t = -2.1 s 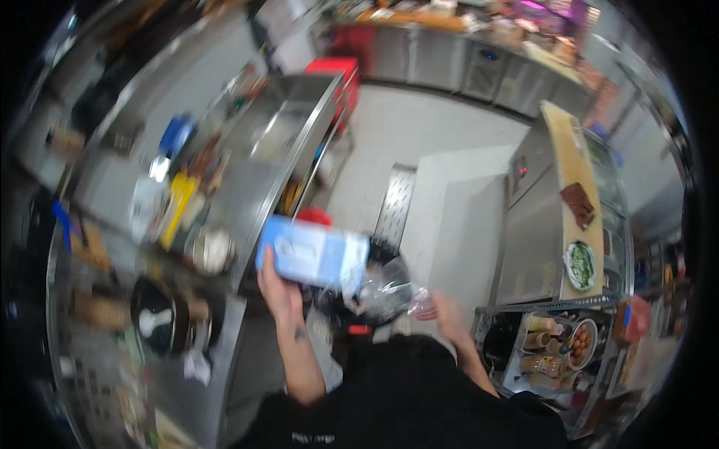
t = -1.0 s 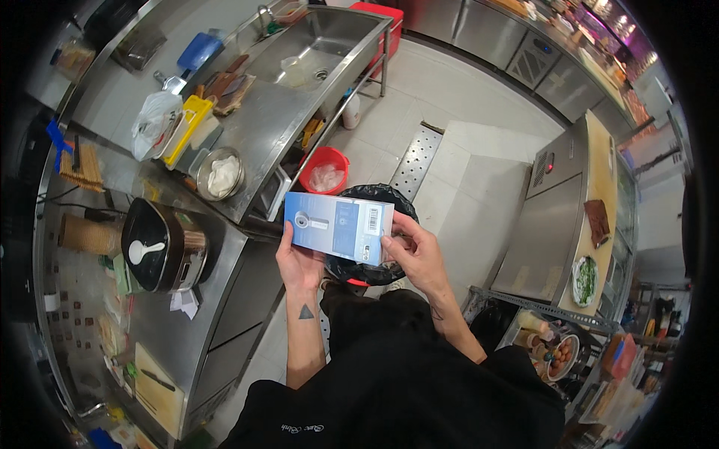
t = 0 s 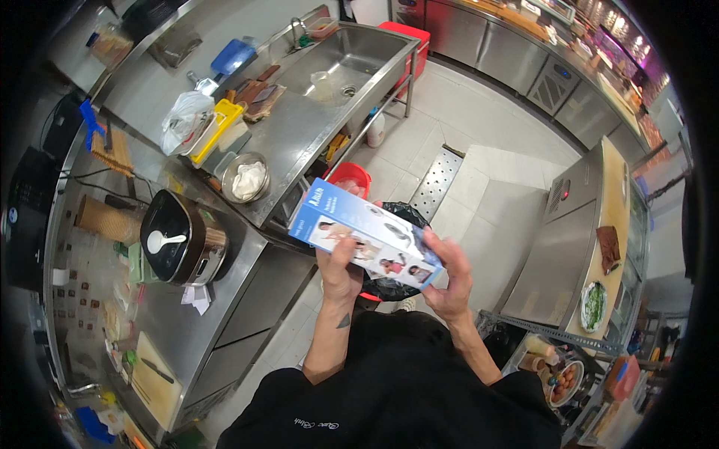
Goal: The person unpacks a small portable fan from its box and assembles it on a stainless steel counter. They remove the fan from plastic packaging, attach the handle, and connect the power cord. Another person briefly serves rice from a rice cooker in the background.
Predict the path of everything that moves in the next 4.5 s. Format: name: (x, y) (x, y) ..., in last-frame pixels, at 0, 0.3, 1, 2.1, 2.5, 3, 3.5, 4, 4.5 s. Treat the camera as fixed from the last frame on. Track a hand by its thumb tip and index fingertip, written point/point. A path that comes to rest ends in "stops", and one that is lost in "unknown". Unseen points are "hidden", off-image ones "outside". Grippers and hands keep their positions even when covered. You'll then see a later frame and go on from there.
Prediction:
blue printed box sleeve: (365, 236) (362, 243) (376, 282) (360, 361) (393, 242) stops
white cardboard box: hidden hidden (388, 211) (511, 299) (498, 287) (433, 284) (449, 286) (472, 288) (476, 285)
left hand: (351, 243)/(327, 189) (323, 253)/(324, 192) (344, 261)/(401, 250) (308, 357)/(394, 325) (333, 266)/(336, 270) (401, 286)/(411, 276) (405, 296)/(416, 278) (430, 312)/(431, 296) (440, 342)/(433, 268)
right hand: (415, 274)/(429, 243) (427, 286)/(434, 257) (474, 265)/(471, 230) (558, 284)/(544, 269) (543, 281)/(531, 272) (474, 276)/(478, 265) (498, 278)/(498, 266) (524, 277)/(492, 251) (479, 327)/(503, 235)

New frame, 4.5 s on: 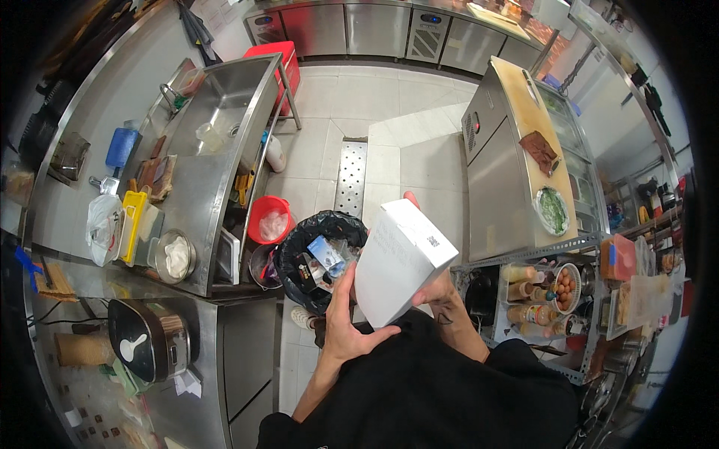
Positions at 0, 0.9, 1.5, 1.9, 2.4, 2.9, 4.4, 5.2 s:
white cardboard box: (399, 262) (383, 290) (390, 311) (384, 296) (384, 303) (376, 314) (354, 314) (358, 286)
left hand: (398, 327)/(351, 265) (369, 298)/(342, 275) (393, 275)/(363, 255) (379, 284)/(354, 266) (365, 268)/(357, 256) (340, 278)/(332, 275) (305, 280)/(305, 246) (305, 284)/(315, 267)
right hand: (413, 304)/(405, 201) (394, 242)/(360, 254) (387, 259)/(360, 271) (389, 253)/(359, 260) (386, 258)/(361, 271) (372, 270)/(352, 287) (346, 280)/(333, 300) (380, 298)/(372, 288)

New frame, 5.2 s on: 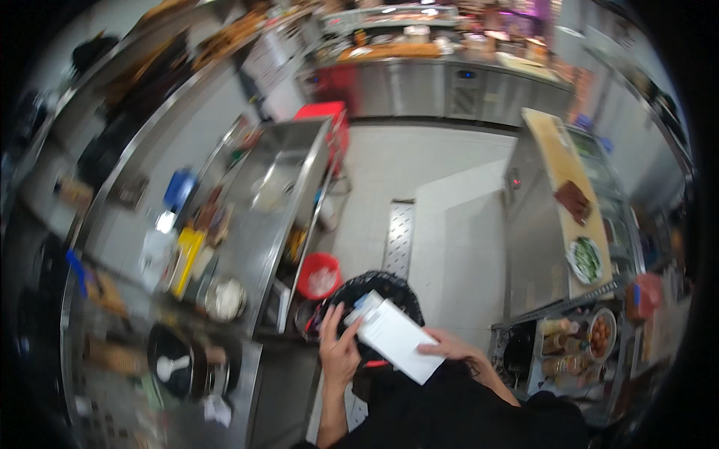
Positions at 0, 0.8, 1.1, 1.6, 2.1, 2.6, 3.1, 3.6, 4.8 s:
white cardboard box: (398, 339) (397, 345) (386, 333) (386, 325) (404, 335) (386, 318) (407, 315) (414, 320) (378, 405)
frosted white plastic pouch: hidden hidden hidden hidden hidden hidden (350, 310) (339, 326) (267, 422)
small grey handheld fan: hidden hidden hidden hidden hidden hidden (350, 312) (337, 327) (271, 424)
left hand: (350, 334)/(361, 319) (371, 344)/(358, 335) (375, 337)/(363, 320) (394, 336)/(391, 326) (375, 338)/(388, 331) (374, 310)/(392, 304) (347, 311)/(338, 293) (281, 328)/(295, 311) (262, 430)/(264, 419)
right hand: (417, 350)/(411, 342) (433, 347)/(423, 332) (420, 350)/(418, 318) (416, 337)/(422, 310) (429, 350)/(430, 324) (405, 335)/(404, 322) (456, 315)/(450, 298) (457, 317)/(444, 305) (433, 346)/(417, 338)

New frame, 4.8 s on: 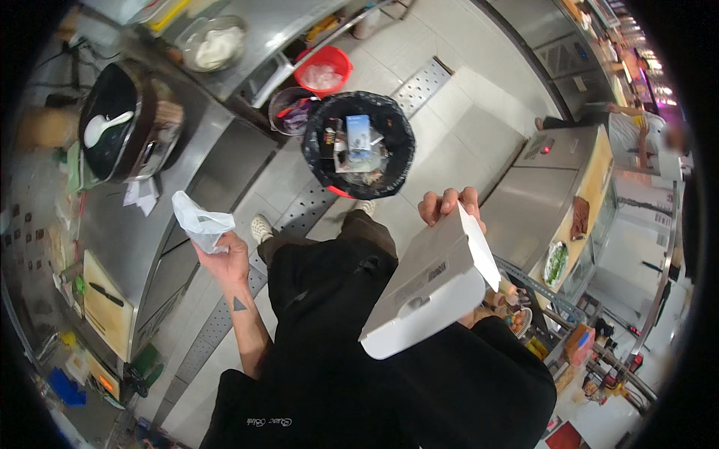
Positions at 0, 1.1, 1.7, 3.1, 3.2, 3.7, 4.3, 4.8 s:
white cardboard box: (430, 286) (89, 211) (282, 212) (347, 142) stops
frosted white plastic pouch: (202, 222) (118, 251) (105, 253) stops
small grey handheld fan: (207, 228) (127, 250) (117, 255) stops
small white paper leaflet: hidden (83, 264) (98, 236) (120, 221) stops
small clear accessory bag: hidden (112, 199) (112, 199) (106, 249) (103, 251) (82, 257) (104, 261) (111, 243)
left hand: (193, 235)/(201, 218) (128, 256)/(133, 268) (119, 217)/(117, 217) (102, 250)/(109, 237) (101, 250)/(106, 242) (94, 250)/(95, 241) (111, 245)/(115, 240) (106, 233)/(114, 228)
right hand: (477, 237)/(468, 215) (66, 226)/(69, 207) (294, 244)/(297, 234) (188, 239)/(194, 238) (140, 254)/(143, 247) (96, 250)/(92, 245) (114, 276)/(112, 271) (120, 248)/(126, 243)

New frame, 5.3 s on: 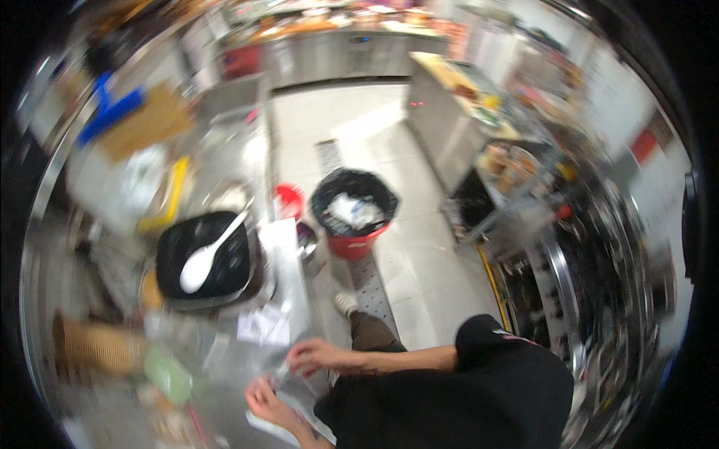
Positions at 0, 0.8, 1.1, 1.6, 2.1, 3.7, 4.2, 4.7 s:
frosted white plastic pouch: (270, 427) (270, 427) (270, 427) (270, 427) (270, 427) (280, 441) (285, 424) (271, 425)
small grey handheld fan: (283, 427) (283, 427) (283, 427) (283, 427) (283, 427) (294, 441) (289, 423) (277, 407)
small white paper leaflet: (259, 395) (259, 395) (265, 394) (362, 234) hidden hidden hidden hidden
small clear accessory bag: (279, 373) (218, 404) stops
coiled white charging cable: (217, 432) (219, 427) (239, 433) (244, 417) (228, 434) hidden hidden hidden
left hand: (259, 378)/(256, 373) (225, 428)/(215, 430) (241, 437)/(235, 429) (248, 424)/(244, 416) (234, 435)/(227, 431) outside/(294, 433) (266, 435)/(277, 433) (241, 433)/(262, 436)
right hand: (293, 357)/(290, 359) (285, 381)/(272, 374) (276, 387)/(259, 381) (364, 228)/(377, 233) (373, 309)/(374, 307) (259, 414)/(255, 410) (291, 395)/(283, 396) (283, 393)/(280, 386)

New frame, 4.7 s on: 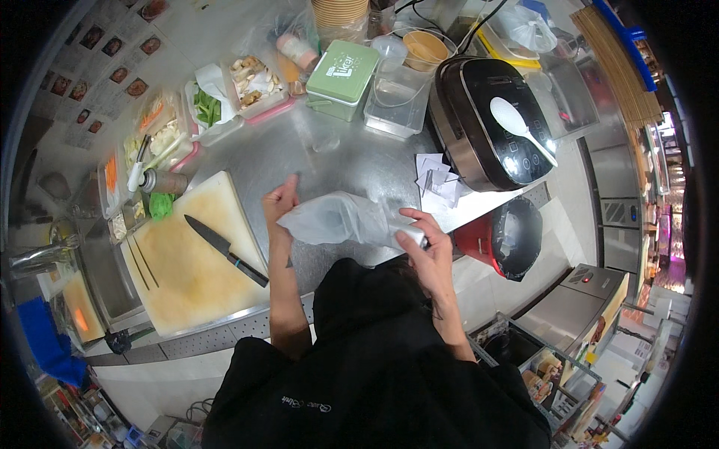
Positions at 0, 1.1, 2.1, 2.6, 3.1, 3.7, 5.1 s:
frosted white plastic pouch: (335, 220) (350, 201) stops
small grey handheld fan: (365, 223) (356, 195) (383, 219) (393, 233) (392, 227) (392, 230) (423, 235)
left hand: (290, 178)/(294, 204) (362, 208)/(369, 194) (378, 232)/(377, 226) (382, 249)/(381, 242) (389, 248)/(378, 232) (390, 250)/(378, 233) (336, 254)/(408, 236)
right hand: (402, 232)/(402, 224) (378, 246)/(374, 238) (391, 217)/(395, 195) (409, 229)/(412, 212) (415, 218)/(409, 207) (418, 213)/(413, 202) (468, 280)/(471, 276)

